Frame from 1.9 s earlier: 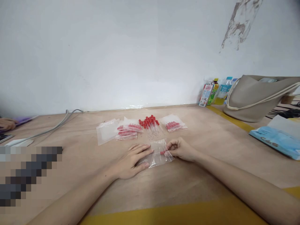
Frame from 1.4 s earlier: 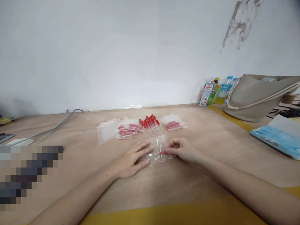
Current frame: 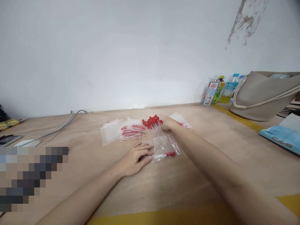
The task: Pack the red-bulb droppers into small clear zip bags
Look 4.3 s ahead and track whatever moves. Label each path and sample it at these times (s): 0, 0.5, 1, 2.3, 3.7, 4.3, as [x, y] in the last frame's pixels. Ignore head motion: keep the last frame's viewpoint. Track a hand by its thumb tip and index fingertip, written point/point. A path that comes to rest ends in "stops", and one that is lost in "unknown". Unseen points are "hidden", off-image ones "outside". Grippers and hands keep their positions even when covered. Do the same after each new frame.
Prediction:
red-bulb dropper: [162, 127] [186, 130] [174, 143] [163, 154] stops
red-bulb dropper: hidden hidden hidden [168, 125] [173, 146] [162, 151]
left hand: [151, 159]/[156, 154] [152, 159]/[158, 151] [152, 159]/[157, 148] [152, 159]/[158, 150] [152, 160]/[157, 145] [152, 160]/[157, 147]
right hand: [159, 126]/[160, 123] [184, 130]/[190, 118] [179, 139]/[180, 139] [166, 119]/[168, 121] [176, 146]/[178, 144] [176, 142]/[172, 140]

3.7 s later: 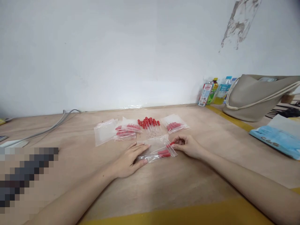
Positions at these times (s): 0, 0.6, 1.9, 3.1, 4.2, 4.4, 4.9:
red-bulb dropper: [166, 146] [156, 151] [156, 151] [156, 151] [156, 151] hidden hidden
red-bulb dropper: hidden hidden [181, 133] [161, 148] [156, 150] stops
right hand: [171, 146]/[173, 144] [170, 142]/[167, 141] [183, 130]/[187, 127] [170, 147]/[169, 145] [172, 140]/[170, 139] [167, 131]/[166, 131] [156, 125]/[156, 126]

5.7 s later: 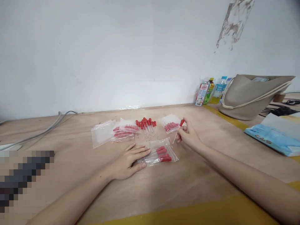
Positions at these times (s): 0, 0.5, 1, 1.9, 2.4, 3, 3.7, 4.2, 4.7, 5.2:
red-bulb dropper: [178, 131] [175, 137] [174, 139] [161, 145] [160, 145] [160, 145] [159, 144] [158, 145] [154, 146] [154, 146]
right hand: [176, 130]/[182, 118] [176, 135]/[182, 130] [177, 134]/[181, 132] [168, 143]/[164, 141] [166, 140]/[165, 141] [166, 143]/[165, 140] [167, 143]/[170, 139] [170, 142]/[168, 141] [170, 142]/[164, 143] [165, 142]/[168, 145]

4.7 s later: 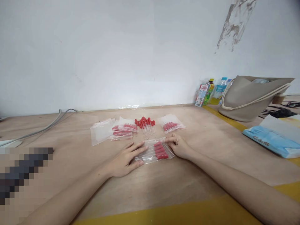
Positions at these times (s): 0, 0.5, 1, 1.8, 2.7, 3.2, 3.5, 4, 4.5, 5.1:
small clear zip bag: [155, 151] [155, 151] [173, 122] [170, 121] [173, 121] stops
small clear zip bag: [102, 133] [102, 133] [101, 130] [101, 130] [145, 154] [151, 154] [153, 154] [153, 152] [154, 151] [156, 152]
red-bulb dropper: hidden hidden hidden hidden [154, 127] [164, 133] [173, 138] [164, 148] [162, 150] [158, 156]
left hand: [142, 162]/[148, 148] [142, 162]/[148, 147] [118, 134]/[115, 126] [104, 136]/[105, 137] [139, 161]/[147, 150] [139, 166]/[152, 157] [141, 165]/[152, 157] [145, 168]/[153, 154] stops
right hand: [168, 142]/[162, 142] [163, 141]/[167, 145] [178, 118]/[178, 120] [171, 124]/[177, 118] [150, 127]/[152, 126] unknown

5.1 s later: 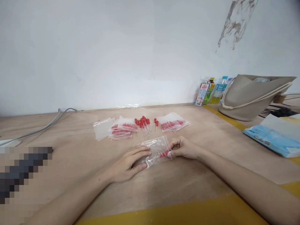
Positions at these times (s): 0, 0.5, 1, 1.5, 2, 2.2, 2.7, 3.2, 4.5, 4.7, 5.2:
red-bulb dropper: hidden hidden [157, 127] [164, 129] [179, 137] [170, 142] [157, 154] stops
red-bulb dropper: hidden hidden hidden [155, 127] [155, 127] [155, 127] [155, 127] [155, 127] [173, 139] [166, 145] [155, 151]
right hand: [169, 157]/[168, 154] [168, 139]/[170, 140] [156, 125]/[157, 124] [166, 119]/[164, 120] [184, 128]/[187, 129] [177, 135]/[180, 135] [167, 154]/[171, 152] [167, 133]/[167, 135] [178, 133]/[182, 133] [171, 144]/[174, 143] [167, 147]/[169, 149]

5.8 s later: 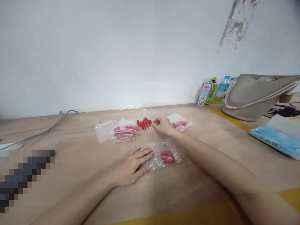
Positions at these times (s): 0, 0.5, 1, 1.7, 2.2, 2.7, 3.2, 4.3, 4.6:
red-bulb dropper: hidden [148, 124] [184, 130] [163, 150] [157, 153] stops
red-bulb dropper: hidden hidden hidden hidden hidden hidden [179, 126] [175, 139] [168, 144]
right hand: [153, 124]/[153, 123] [145, 119]/[146, 118] [187, 120]/[189, 121] [170, 147]/[173, 145] [172, 139]/[171, 140] unknown

